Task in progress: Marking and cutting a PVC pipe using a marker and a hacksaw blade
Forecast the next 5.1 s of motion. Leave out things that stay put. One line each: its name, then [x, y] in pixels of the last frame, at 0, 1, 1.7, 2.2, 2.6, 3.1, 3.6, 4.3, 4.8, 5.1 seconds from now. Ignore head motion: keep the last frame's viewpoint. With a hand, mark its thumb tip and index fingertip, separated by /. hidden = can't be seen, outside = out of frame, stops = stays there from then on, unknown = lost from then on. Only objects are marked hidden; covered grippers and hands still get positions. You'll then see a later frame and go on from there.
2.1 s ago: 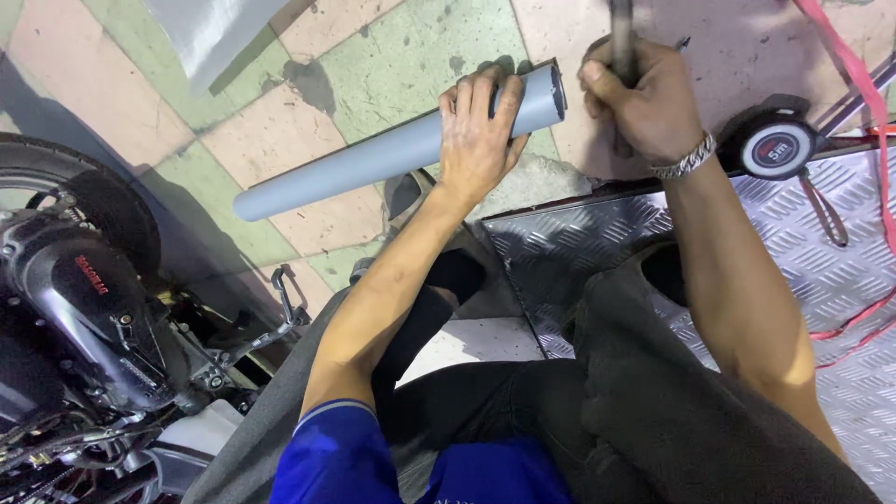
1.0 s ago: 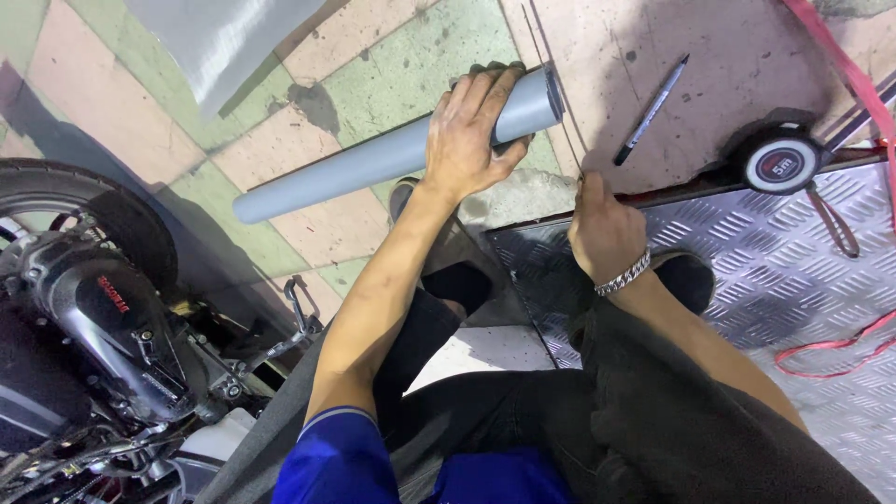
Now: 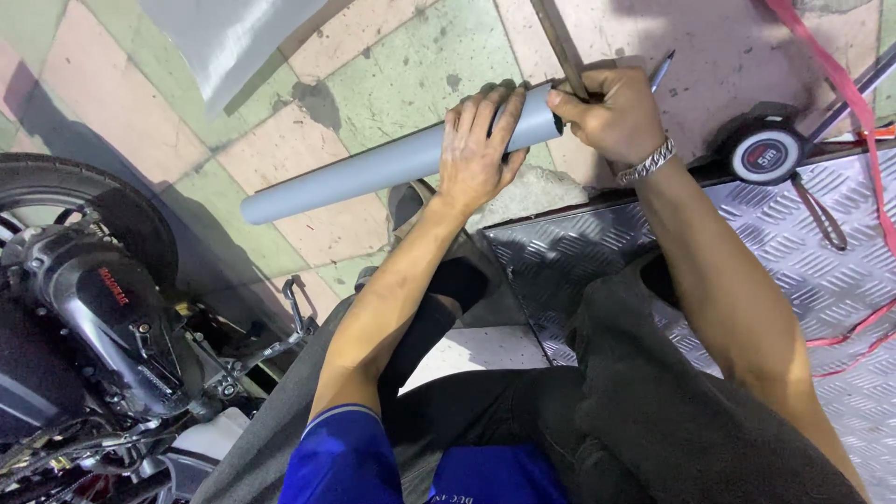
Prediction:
gray PVC pipe: [406, 158] [355, 236] outside outside outside outside outside outside outside outside
long dark metal hacksaw blade: [560, 39] [740, 33] hidden hidden outside hidden hidden hidden hidden hidden
left hand: [526, 143]/[519, 88] [473, 273]/[458, 191] outside outside unknown
right hand: [546, 96]/[559, 109] [644, 120]/[643, 137] outside outside outside outside unknown

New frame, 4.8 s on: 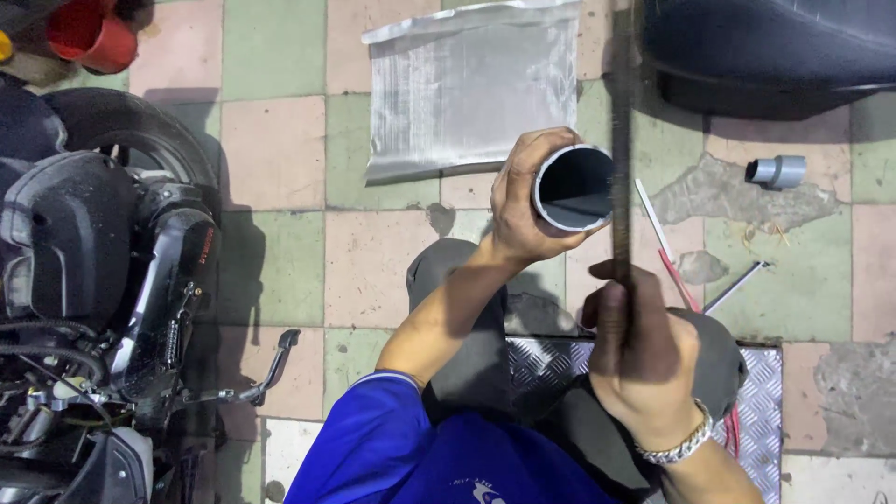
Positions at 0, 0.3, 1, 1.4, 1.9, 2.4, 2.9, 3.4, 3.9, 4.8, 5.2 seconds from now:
gray PVC pipe: [549, 196] [558, 204] [556, 230] [556, 247] [555, 243] [558, 242] [556, 233] [550, 230] [553, 232] [576, 217] [552, 214]
long dark metal hacksaw blade: [620, 161] [602, 167] [603, 214] [601, 234] [600, 225] [601, 222] [590, 248] [605, 211] [599, 208] [689, 211] [615, 215]
left hand: [605, 216]/[562, 142] [598, 246]/[571, 155] [597, 276]/[574, 201] [599, 285]/[577, 220] [601, 276]/[577, 216] [601, 281]/[580, 217] [604, 281]/[573, 205] [594, 266]/[564, 196] [600, 272]/[574, 202] [621, 252]/[587, 181] [592, 248]/[576, 193]
right hand: [615, 289]/[603, 270] [599, 303]/[590, 283] [591, 342]/[587, 329] [592, 355]/[591, 343] [591, 351]/[595, 339] [592, 353]/[597, 350] [591, 374]/[599, 364] [593, 326]/[588, 315] [590, 325]/[587, 318] [639, 335]/[623, 326] [597, 338]/[592, 324]

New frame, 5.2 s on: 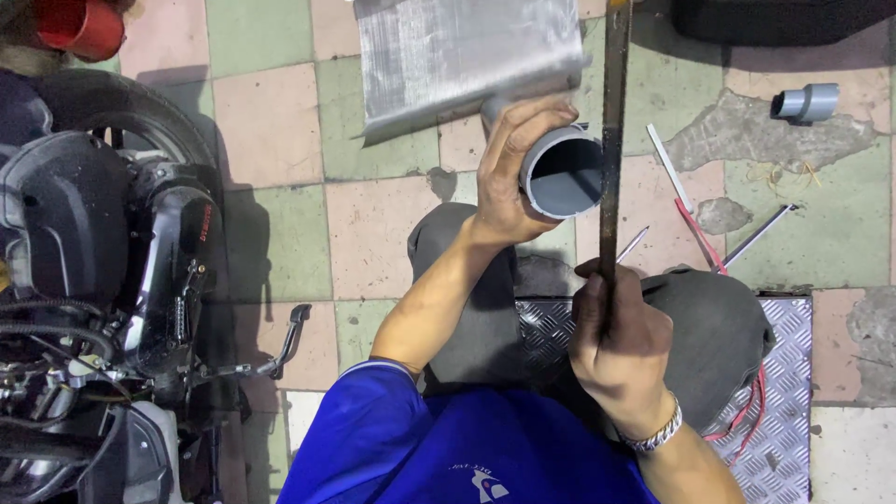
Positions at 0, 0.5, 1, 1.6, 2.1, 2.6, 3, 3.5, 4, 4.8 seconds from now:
gray PVC pipe: [539, 147] [514, 166] [512, 175] [509, 176] [508, 177] [507, 176] [508, 176] [518, 167] [524, 166] [525, 169]
long dark metal hacksaw blade: [613, 147] [566, 174] [562, 181] [572, 182] [600, 184] [657, 186] [653, 186] [638, 181] [616, 176] [609, 182]
left hand: [585, 182]/[564, 119] [558, 206]/[540, 164] [552, 216]/[537, 172] [553, 215]/[537, 174] [549, 218]/[535, 174] [550, 222]/[533, 173] [556, 223]/[533, 173] [563, 225]/[532, 161] [551, 243]/[540, 162] [541, 258]/[554, 160]
right hand: [597, 284]/[592, 270] [564, 301]/[563, 291] [557, 303]/[552, 288] [562, 304]/[555, 289] [577, 302]/[572, 291] [611, 296]/[605, 292] [609, 296]/[602, 295] [605, 295]/[597, 288] [599, 288]/[591, 276] [590, 287]/[584, 276]

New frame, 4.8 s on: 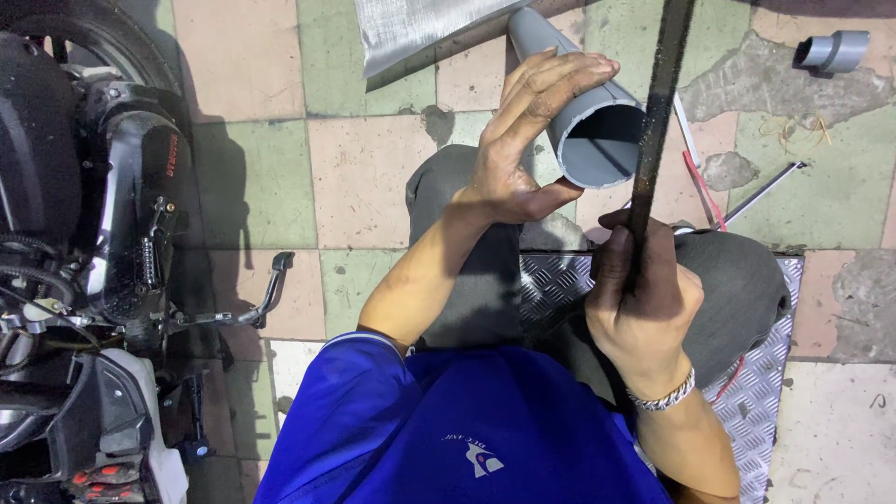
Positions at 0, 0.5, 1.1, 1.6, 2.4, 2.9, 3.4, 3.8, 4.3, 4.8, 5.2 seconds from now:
gray PVC pipe: [566, 87] [568, 86] [566, 87] [575, 87] [572, 87] [574, 89] [578, 107] [561, 102] [542, 100] [537, 107] [535, 109]
long dark metal hacksaw blade: [658, 109] [631, 111] [621, 113] [615, 107] [615, 107] [620, 100] [624, 109] [679, 104] [595, 108] [567, 111] [560, 115]
left hand: [577, 196]/[600, 78] [588, 190]/[602, 79] [582, 195]/[597, 75] [601, 184]/[598, 78] [604, 168]/[598, 77] [606, 180]/[598, 81] [615, 197]/[611, 103] [618, 165]/[601, 87] [590, 138]/[576, 89] [585, 142]/[565, 100] [577, 141]/[561, 107]
right hand: [623, 234]/[614, 222] [612, 242]/[609, 224] [592, 235]/[595, 216] [587, 230]/[596, 212] [588, 230]/[593, 215] [592, 229]/[593, 216] [597, 241]/[585, 235] [611, 247]/[591, 234] [575, 247]/[561, 237] [562, 244]/[552, 235] [559, 245]/[549, 236]

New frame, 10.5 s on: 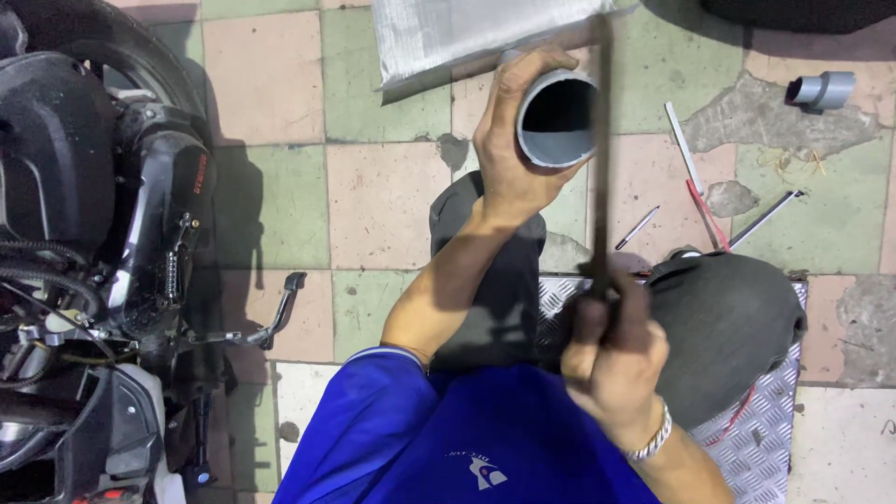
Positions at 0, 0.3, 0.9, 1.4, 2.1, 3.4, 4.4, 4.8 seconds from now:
gray PVC pipe: [543, 101] [540, 95] [542, 96] [544, 96] [544, 101] [577, 100] [769, 161] [759, 157]
long dark metal hacksaw blade: [602, 161] [601, 94] [566, 86] [562, 87] [558, 92] [662, 118] [742, 194] [802, 186]
left hand: [606, 131]/[553, 63] [597, 131]/[559, 65] [590, 123]/[564, 69] [589, 126]/[565, 70] [586, 126]/[563, 73] [638, 121]/[582, 52] [752, 277]/[765, 158] [748, 288]/[792, 193]
right hand: [595, 298]/[594, 269] [595, 219]/[587, 208] [580, 209]/[579, 202] [576, 207]/[573, 198] [572, 211]/[577, 204] [639, 257]/[630, 244] [617, 234]/[622, 222] [643, 231]/[638, 224]

